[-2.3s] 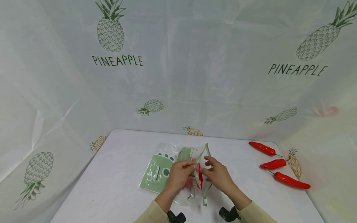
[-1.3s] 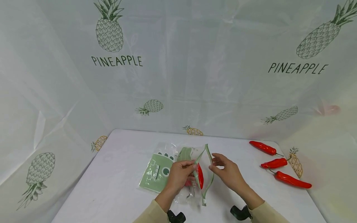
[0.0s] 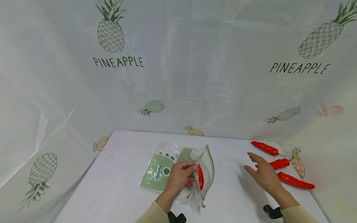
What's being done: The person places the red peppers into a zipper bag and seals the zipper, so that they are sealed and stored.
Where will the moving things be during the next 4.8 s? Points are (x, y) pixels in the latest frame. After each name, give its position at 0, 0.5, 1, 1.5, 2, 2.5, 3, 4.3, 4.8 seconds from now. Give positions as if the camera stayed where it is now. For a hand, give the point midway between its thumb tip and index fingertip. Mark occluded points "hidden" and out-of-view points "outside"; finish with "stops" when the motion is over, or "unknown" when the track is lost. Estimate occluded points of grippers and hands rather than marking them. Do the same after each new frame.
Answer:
red pepper: (294, 181) (294, 181) (294, 181) (294, 181) (278, 175) (261, 167) (245, 164) (219, 171) (210, 175)
right hand: (250, 164) (269, 170) (288, 178) (294, 183) (281, 179) (263, 169) (247, 163) (219, 165) (208, 168)

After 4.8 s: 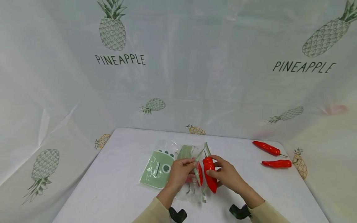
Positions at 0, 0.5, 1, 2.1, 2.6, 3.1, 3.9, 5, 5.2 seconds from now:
red pepper: (210, 173) (206, 172) (204, 168) (197, 169) (194, 172) stops
red pepper: (200, 175) (199, 175) (197, 175) (187, 176) (186, 176) (186, 176) hidden hidden hidden
left hand: (198, 163) (197, 164) (199, 163) (193, 155) (194, 158) (195, 160) (194, 163) stops
right hand: (209, 167) (205, 165) (202, 161) (197, 158) (196, 165) (210, 160) (245, 151) (295, 163) (295, 164)

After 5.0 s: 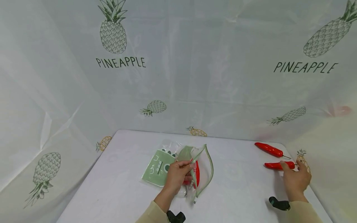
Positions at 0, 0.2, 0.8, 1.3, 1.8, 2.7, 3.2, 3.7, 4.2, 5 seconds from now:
red pepper: (280, 166) (280, 166) (280, 164) (279, 167) (277, 168) (251, 165) (239, 163) (227, 166) (216, 172) (204, 176)
right hand: (298, 164) (298, 165) (292, 164) (290, 165) (288, 166) (261, 162) (245, 159) (232, 160) (219, 166) (205, 170)

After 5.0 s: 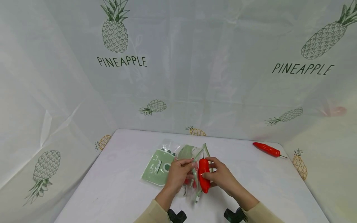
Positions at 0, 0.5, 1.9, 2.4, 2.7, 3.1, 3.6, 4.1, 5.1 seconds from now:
red pepper: (204, 175) (201, 173) stops
right hand: (204, 170) (200, 168) (201, 168) (204, 164) (207, 161) (213, 158) (224, 154) (235, 151) (256, 148)

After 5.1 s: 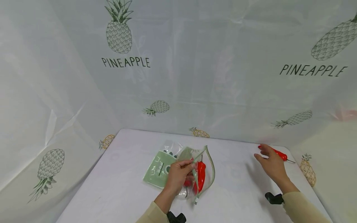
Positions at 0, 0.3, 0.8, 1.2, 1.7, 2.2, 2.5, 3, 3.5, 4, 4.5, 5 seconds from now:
red pepper: (274, 153) (274, 153) (272, 152) (271, 151) (270, 153) (266, 153) (261, 153) (248, 155) (238, 156) (232, 163) (233, 158) (233, 158)
right hand: (261, 152) (271, 152) (275, 151) (275, 152) (276, 154) (274, 157) (266, 158) (252, 158) (242, 162) (237, 167) (236, 163) (237, 161)

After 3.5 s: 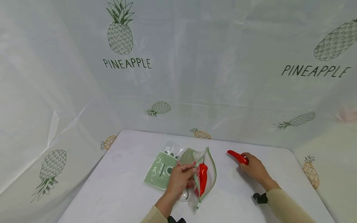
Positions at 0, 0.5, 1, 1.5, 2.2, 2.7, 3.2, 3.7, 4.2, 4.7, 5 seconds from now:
red pepper: (203, 178) (203, 179) (203, 179) (203, 179) (203, 179) (203, 179) (204, 181) (204, 184) (205, 186) (205, 182) (206, 183)
red pepper: (240, 158) (233, 164) (234, 159) (235, 159) (232, 161) (222, 169) (212, 176) (209, 178) (205, 165) (198, 167) (198, 167)
left hand: (198, 170) (199, 170) (199, 170) (199, 170) (199, 168) (199, 167) (202, 167) (204, 169) (206, 172) (202, 168) (203, 170)
right hand: (244, 163) (239, 169) (237, 164) (238, 163) (236, 160) (224, 167) (214, 175) (210, 175) (206, 168) (209, 168) (221, 157)

